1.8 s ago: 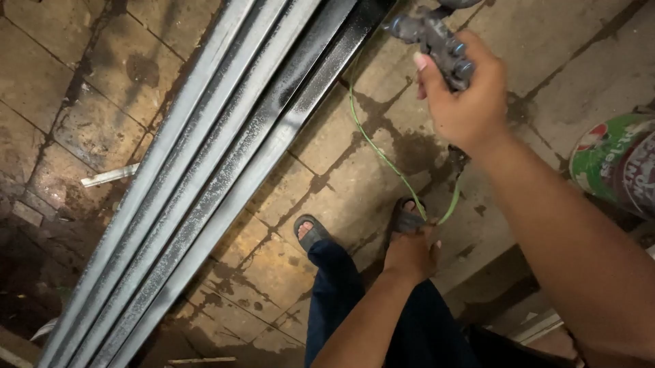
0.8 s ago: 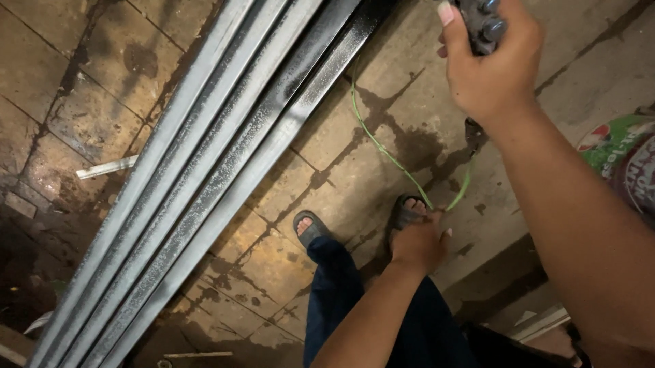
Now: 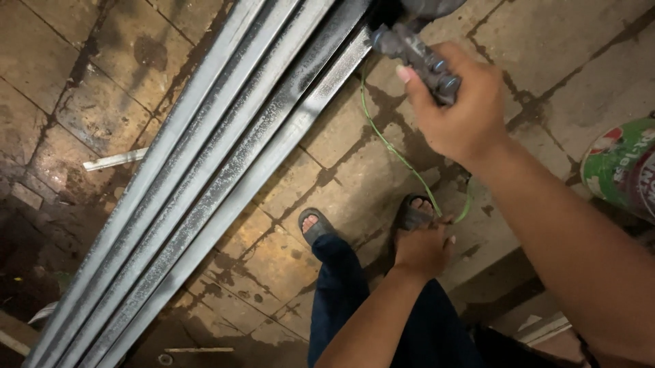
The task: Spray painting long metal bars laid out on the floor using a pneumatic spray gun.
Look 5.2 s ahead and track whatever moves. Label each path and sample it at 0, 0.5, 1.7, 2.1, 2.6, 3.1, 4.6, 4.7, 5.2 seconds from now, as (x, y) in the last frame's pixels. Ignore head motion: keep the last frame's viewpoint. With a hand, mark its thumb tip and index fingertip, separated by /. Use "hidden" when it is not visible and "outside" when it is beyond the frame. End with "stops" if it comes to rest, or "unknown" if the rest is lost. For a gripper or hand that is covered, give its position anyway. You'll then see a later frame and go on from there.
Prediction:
grey spray gun with paint cup: (414, 51) (371, 93) (414, 45) (460, 13) outside (457, 17) (422, 49) (437, 37) (495, 23)
green air hose: (422, 184) (433, 202) (424, 186) (423, 182) (424, 181) (426, 184) (428, 189) (429, 188) (432, 185)
left hand: (453, 239)/(450, 218) (449, 240)/(446, 232) (450, 238)/(440, 242) (451, 234)/(445, 210) (460, 227)/(453, 200) (460, 233)/(453, 208) (456, 241)/(451, 220) (456, 240)/(448, 222) (466, 231)/(455, 211)
right hand: (403, 77)/(420, 78) (367, 121)/(378, 119) (404, 70)/(420, 73) (439, 29)/(463, 45) outside (433, 30)/(447, 49) (408, 71)/(423, 78) (420, 55)/(433, 61) (456, 9)/(466, 20)

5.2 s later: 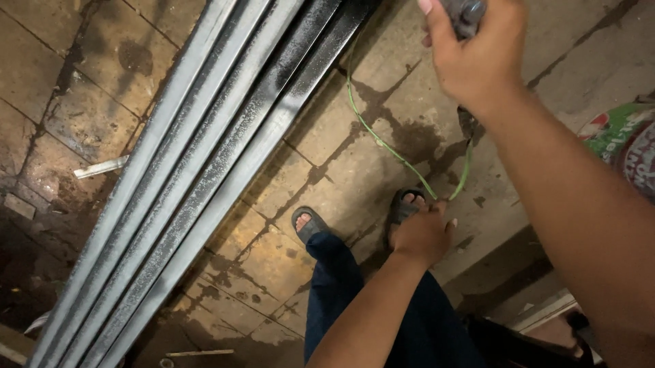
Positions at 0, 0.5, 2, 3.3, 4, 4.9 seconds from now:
grey spray gun with paint cup: (466, 12) hidden hidden (337, 95) (417, 25) (410, 104)
green air hose: (420, 178) (420, 173) (414, 174) (426, 193) (416, 176) (396, 217)
left hand: (454, 222)/(444, 203) (455, 214)/(447, 183) (447, 214)/(439, 205) (443, 223)/(444, 225) (453, 225)/(448, 213) (412, 272)/(411, 264)

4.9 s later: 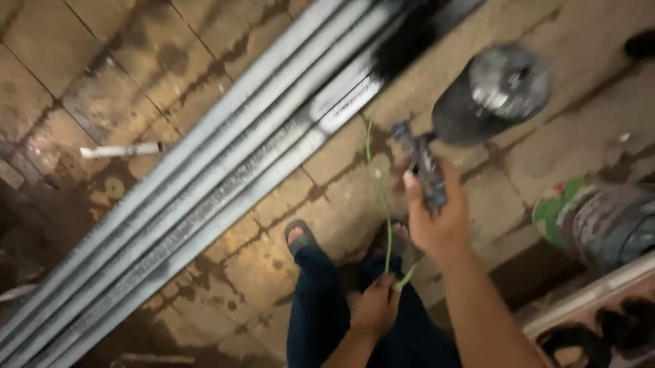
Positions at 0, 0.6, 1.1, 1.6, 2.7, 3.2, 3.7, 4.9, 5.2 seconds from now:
grey spray gun with paint cup: (428, 148) (402, 125) (452, 40) (440, 64) (359, 113) (387, 76) (446, 27) (378, 83) (353, 109)
green air hose: (389, 240) (369, 259) (404, 237) (433, 232) (427, 226) (429, 221) (441, 212) stops
left hand: (397, 289)/(396, 282) (394, 326)/(388, 296) (461, 289)/(440, 254) (492, 279)/(473, 256) (469, 281)/(446, 261) (474, 268)/(451, 249) (496, 251)/(469, 232) (482, 260)/(461, 241) (476, 263)/(451, 247)
right hand: (410, 179)/(418, 161) (386, 150)/(394, 154) (439, 68)/(449, 75) (433, 91)/(440, 95) (356, 135)/(361, 140) (385, 97)/(389, 103) (436, 50)/(442, 59) (378, 110)/(384, 109) (354, 130)/(350, 123)

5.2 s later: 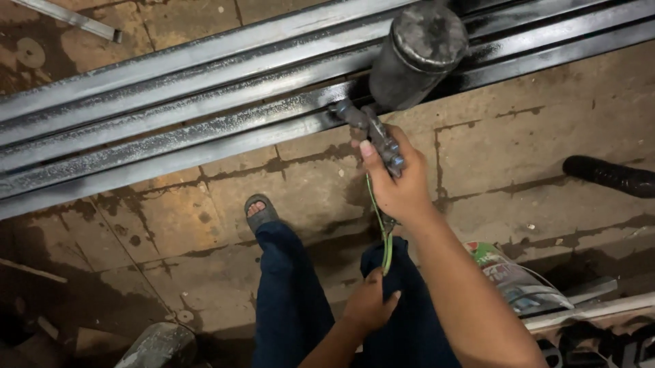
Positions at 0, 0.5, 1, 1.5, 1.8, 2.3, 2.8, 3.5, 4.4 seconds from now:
grey spray gun with paint cup: (372, 123) (386, 114) (446, 98) (513, 84) (513, 86) (438, 101) (380, 117) (405, 110) (506, 88)
green air hose: (385, 235) (386, 236) (391, 234) (395, 227) (393, 225) (384, 229) (385, 233) (387, 233) (396, 223)
left hand: (398, 293)/(383, 269) (399, 291)/(384, 268) (412, 284)/(397, 263) (428, 278)/(412, 253) (425, 277)/(410, 254) (409, 285)/(393, 261) (403, 294)/(387, 264) (402, 288)/(387, 260) (423, 278)/(411, 250)
right hand: (365, 145)/(362, 133) (377, 136)/(380, 136) (435, 117)/(434, 119) (500, 99)/(495, 107) (500, 103)/(495, 112) (429, 122)/(430, 120) (371, 140)/(377, 139) (396, 132)/(398, 133) (494, 102)/(489, 110)

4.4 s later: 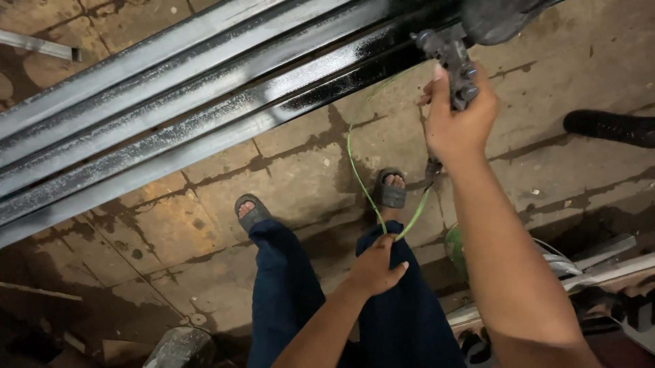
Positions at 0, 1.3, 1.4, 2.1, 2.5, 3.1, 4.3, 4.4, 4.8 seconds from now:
grey spray gun with paint cup: (452, 51) (352, 90) (340, 93) (334, 88) (384, 66) (453, 43) (383, 67) (372, 69) (332, 86)
green air hose: (376, 210) (367, 210) (367, 212) (363, 208) (365, 205) (374, 202) (368, 205) (366, 205) (362, 208)
left hand: (407, 264)/(395, 236) (390, 267)/(378, 246) (390, 267)/(378, 246) (385, 266)/(373, 245) (391, 260)/(379, 241) (410, 256)/(398, 230) (394, 257)/(385, 231) (390, 257)/(381, 235) (383, 261)/(374, 239)
right hand: (440, 69)/(440, 79) (350, 107)/(354, 112) (340, 113)/(345, 115) (330, 107)/(333, 113) (376, 87)/(377, 96) (438, 64)/(439, 72) (373, 89)/(382, 98) (366, 91)/(372, 97) (328, 106)/(335, 106)

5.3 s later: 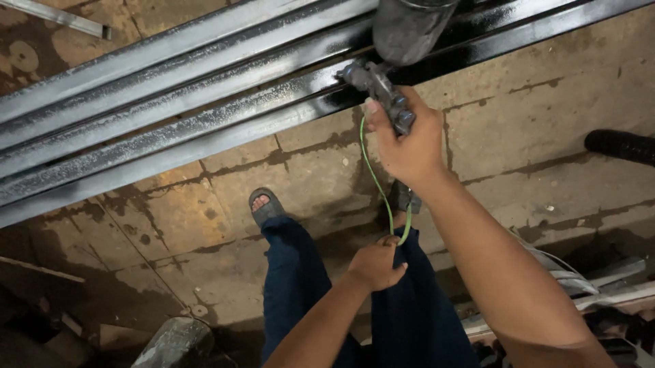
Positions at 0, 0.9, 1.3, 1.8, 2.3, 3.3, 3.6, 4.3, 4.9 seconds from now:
grey spray gun with paint cup: (379, 82) (464, 52) (513, 44) (590, 19) (522, 39) (381, 74) (353, 96) (500, 70) (567, 63)
green air hose: (389, 210) (394, 202) (399, 200) (406, 194) (406, 198) (402, 202) (394, 223) (401, 206) (404, 196)
left hand: (407, 262)/(397, 238) (417, 256)/(403, 234) (429, 254)/(419, 227) (446, 251)/(436, 224) (440, 255)/(428, 227) (410, 251)/(400, 237) (415, 243)/(408, 240) (432, 245)/(425, 241) (441, 231)/(428, 251)
right hand: (376, 99)/(378, 103) (451, 66)/(449, 78) (497, 59)/(494, 68) (566, 43)/(561, 48) (505, 56)/(505, 63) (379, 98)/(386, 104) (351, 118)/(355, 123) (486, 87)/(482, 97) (549, 82)/(552, 68)

